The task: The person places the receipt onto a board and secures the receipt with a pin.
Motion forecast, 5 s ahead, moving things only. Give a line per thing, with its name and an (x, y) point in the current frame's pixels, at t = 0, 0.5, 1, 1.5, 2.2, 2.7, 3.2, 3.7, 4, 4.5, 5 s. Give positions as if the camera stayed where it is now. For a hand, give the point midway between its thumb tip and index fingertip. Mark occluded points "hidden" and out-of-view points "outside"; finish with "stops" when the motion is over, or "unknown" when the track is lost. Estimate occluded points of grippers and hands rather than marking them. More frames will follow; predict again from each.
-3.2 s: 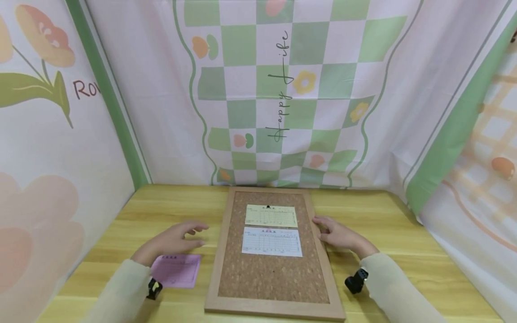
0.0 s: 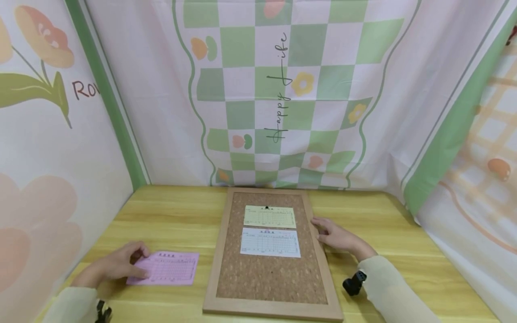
pink paper receipt: (164, 268) (164, 267) (163, 267) (163, 265) (166, 259) (170, 252) (180, 248) (194, 247) (200, 247) (217, 246) (230, 244)
left hand: (158, 266) (162, 264) (158, 259) (154, 253) (156, 245) (159, 239) (169, 234) (183, 232) (189, 233) (206, 230) (219, 230)

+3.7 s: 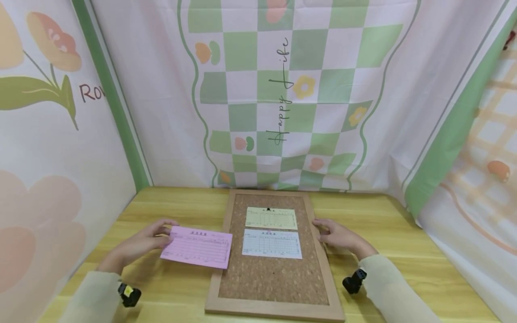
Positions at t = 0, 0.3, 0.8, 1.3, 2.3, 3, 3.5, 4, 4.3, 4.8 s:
pink paper receipt: (197, 247) (203, 247) (219, 246) (232, 244) (248, 248) (256, 249) (262, 254) (267, 262) (269, 268) (273, 274)
left hand: (186, 232) (192, 233) (208, 231) (221, 230) (236, 232) (243, 233) (248, 237) (251, 246) (254, 251) (256, 259)
right hand: (326, 230) (325, 230) (326, 230) (325, 230) (314, 232) (301, 244) (304, 250) (309, 257) (311, 263) (315, 265)

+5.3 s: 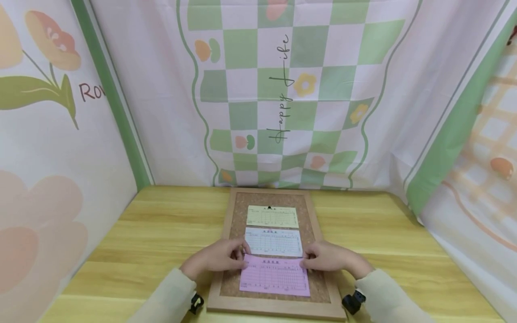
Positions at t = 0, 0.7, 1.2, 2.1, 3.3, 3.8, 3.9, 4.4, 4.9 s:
left hand: (259, 260) (257, 261) (253, 268) (254, 275) stops
right hand: (315, 265) (314, 265) (314, 266) (314, 266) (354, 256) (372, 264) stops

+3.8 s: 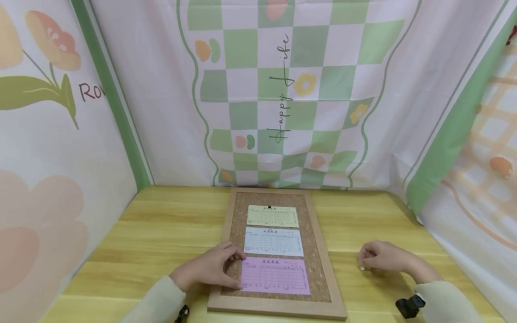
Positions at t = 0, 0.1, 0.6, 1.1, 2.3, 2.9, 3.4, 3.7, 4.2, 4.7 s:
small white pushpin: (363, 268) (363, 268) hidden hidden (358, 262) (353, 261) (346, 259) (337, 255) (322, 252) (308, 250)
right hand: (372, 263) (372, 266) (373, 267) (371, 266) (370, 262) (363, 262) (355, 260) (347, 255) (330, 251) (317, 251)

